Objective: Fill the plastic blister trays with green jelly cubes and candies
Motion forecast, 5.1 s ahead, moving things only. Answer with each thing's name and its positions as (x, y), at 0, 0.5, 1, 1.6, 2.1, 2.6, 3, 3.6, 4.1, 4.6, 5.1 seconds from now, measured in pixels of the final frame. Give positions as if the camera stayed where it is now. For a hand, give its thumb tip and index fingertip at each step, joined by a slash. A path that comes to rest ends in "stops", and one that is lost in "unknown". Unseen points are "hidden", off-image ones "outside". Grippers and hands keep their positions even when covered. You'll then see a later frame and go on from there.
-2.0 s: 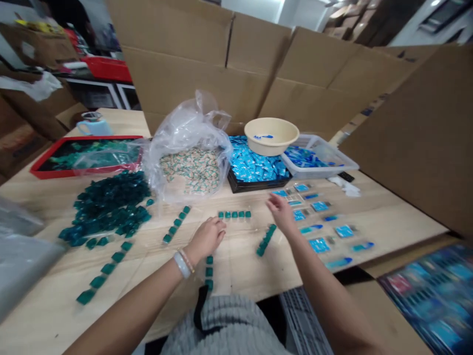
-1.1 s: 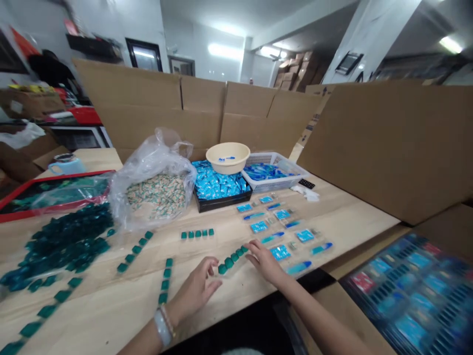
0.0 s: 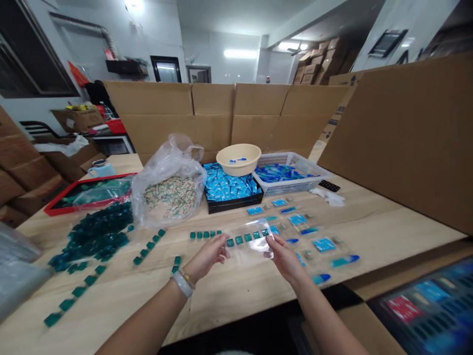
clear blister tray of green cubes: (248, 238) (256, 230) (268, 217) stops
clear blister tray of green cubes: (205, 235) (205, 235) (205, 235) (205, 235) (205, 235) (205, 235) (205, 235) (274, 239) (282, 237) stops
clear blister tray of green cubes: (176, 268) (176, 268) (176, 268) (176, 268) (176, 268) (176, 268) (176, 268) (176, 268) (176, 268) (175, 277) (219, 255)
left hand: (228, 235)/(231, 239) (248, 248)/(242, 243) (256, 214)/(254, 215) (256, 214)/(247, 208) (228, 242)/(223, 254) (188, 285)/(189, 280) (220, 253)/(221, 257) (253, 232)/(253, 233) (268, 233)/(260, 224) (211, 292)/(207, 277) (209, 275)/(212, 276)

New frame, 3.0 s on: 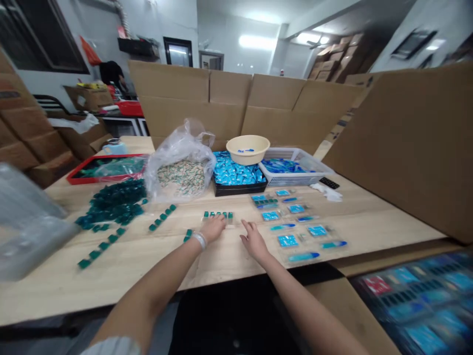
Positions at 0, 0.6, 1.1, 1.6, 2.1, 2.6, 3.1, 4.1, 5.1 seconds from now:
clear blister tray of green cubes: (218, 215) (273, 219) (280, 220) stops
clear blister tray of green cubes: (188, 237) (188, 237) (188, 237) (186, 240) (223, 228) (276, 230) (301, 242) (291, 245) (291, 245)
clear blister tray of green cubes: (163, 217) (163, 217) (163, 217) (163, 217) (163, 217) (163, 217) (163, 217) (163, 217) (334, 235)
left hand: (226, 225)/(226, 228) (256, 210)/(255, 212) (268, 214)/(261, 207) (216, 255)/(212, 243) (215, 241)/(218, 243) (259, 222)/(259, 223) (286, 226)/(282, 226) (168, 233)/(164, 231) (320, 220)/(316, 214)
right hand: (244, 235)/(240, 222) (289, 214)/(286, 213) (295, 212)/(294, 216) (247, 233)/(239, 227) (249, 239)/(241, 233) (293, 225)/(293, 229) (319, 234)/(315, 235) (226, 215)/(222, 211) (354, 228)/(355, 235)

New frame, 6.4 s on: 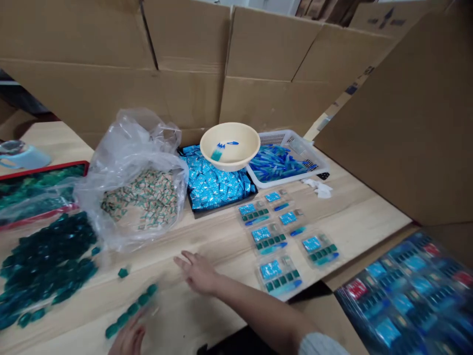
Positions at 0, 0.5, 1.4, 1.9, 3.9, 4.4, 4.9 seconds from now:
clear blister tray of green cubes: (132, 310) (189, 264) (191, 270) (247, 249) hidden hidden hidden
left hand: (142, 330)/(147, 321) (190, 293)/(196, 286) (172, 302)/(174, 296) (231, 254)/(230, 253) unknown
right hand: (186, 281)/(175, 259) (211, 264)/(206, 263) (218, 277)/(203, 266) (269, 256)/(263, 248) unknown

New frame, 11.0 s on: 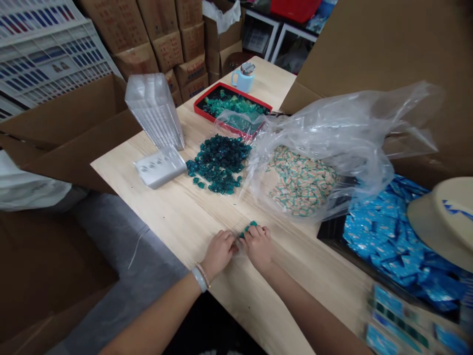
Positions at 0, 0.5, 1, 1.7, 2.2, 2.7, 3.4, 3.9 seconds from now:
green jelly cube: hidden hidden hidden hidden (222, 194) (231, 240) (242, 276) (239, 263)
left hand: (236, 248)/(236, 247) (236, 241)/(236, 238) (233, 180)/(232, 183) (219, 174)/(222, 174) (232, 193)/(234, 192) (242, 232)/(238, 239) (243, 281)/(251, 271) (243, 270)/(248, 263)
right hand: (242, 237)/(244, 239) (243, 238)/(238, 233) (244, 175)/(238, 172) (236, 185)/(234, 183) (235, 194)/(231, 197) (240, 239)/(240, 242) (250, 277)/(246, 279) (242, 269)/(237, 257)

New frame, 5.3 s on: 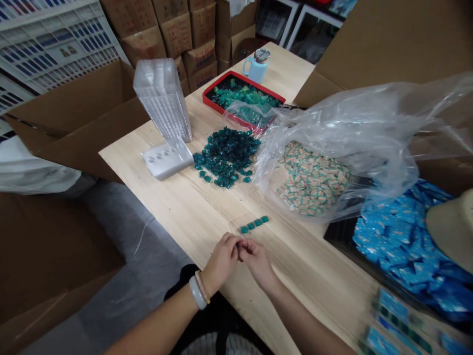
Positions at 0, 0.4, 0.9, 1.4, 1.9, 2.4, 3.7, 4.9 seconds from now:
clear blister tray: (251, 226) (251, 226) (251, 226) (253, 230) (251, 229) (278, 247) outside outside
green jelly cube: (265, 219) (265, 219) (265, 219) (267, 222) (282, 238) (299, 256) outside outside
green jelly cube: (258, 223) (258, 223) (258, 223) (260, 226) (275, 239) (292, 254) outside outside
green jelly cube: (251, 226) (251, 226) (252, 228) (253, 229) (262, 237) (273, 245) outside outside
green jelly cube: (244, 230) (244, 230) (245, 232) (247, 234) (260, 240) (276, 248) outside outside
green jelly cube: hidden (239, 249) (236, 235) (243, 237) (252, 239) (262, 241) outside outside
left hand: (236, 247)/(246, 241) (242, 245)/(240, 246) (228, 235)/(234, 235) (246, 236)/(252, 233) (246, 231)/(246, 226) unknown
right hand: (240, 249)/(239, 253) (244, 254)/(239, 246) (235, 239)/(233, 236) (253, 237)/(252, 236) (274, 200)/(270, 194) (301, 255)/(294, 255) outside outside

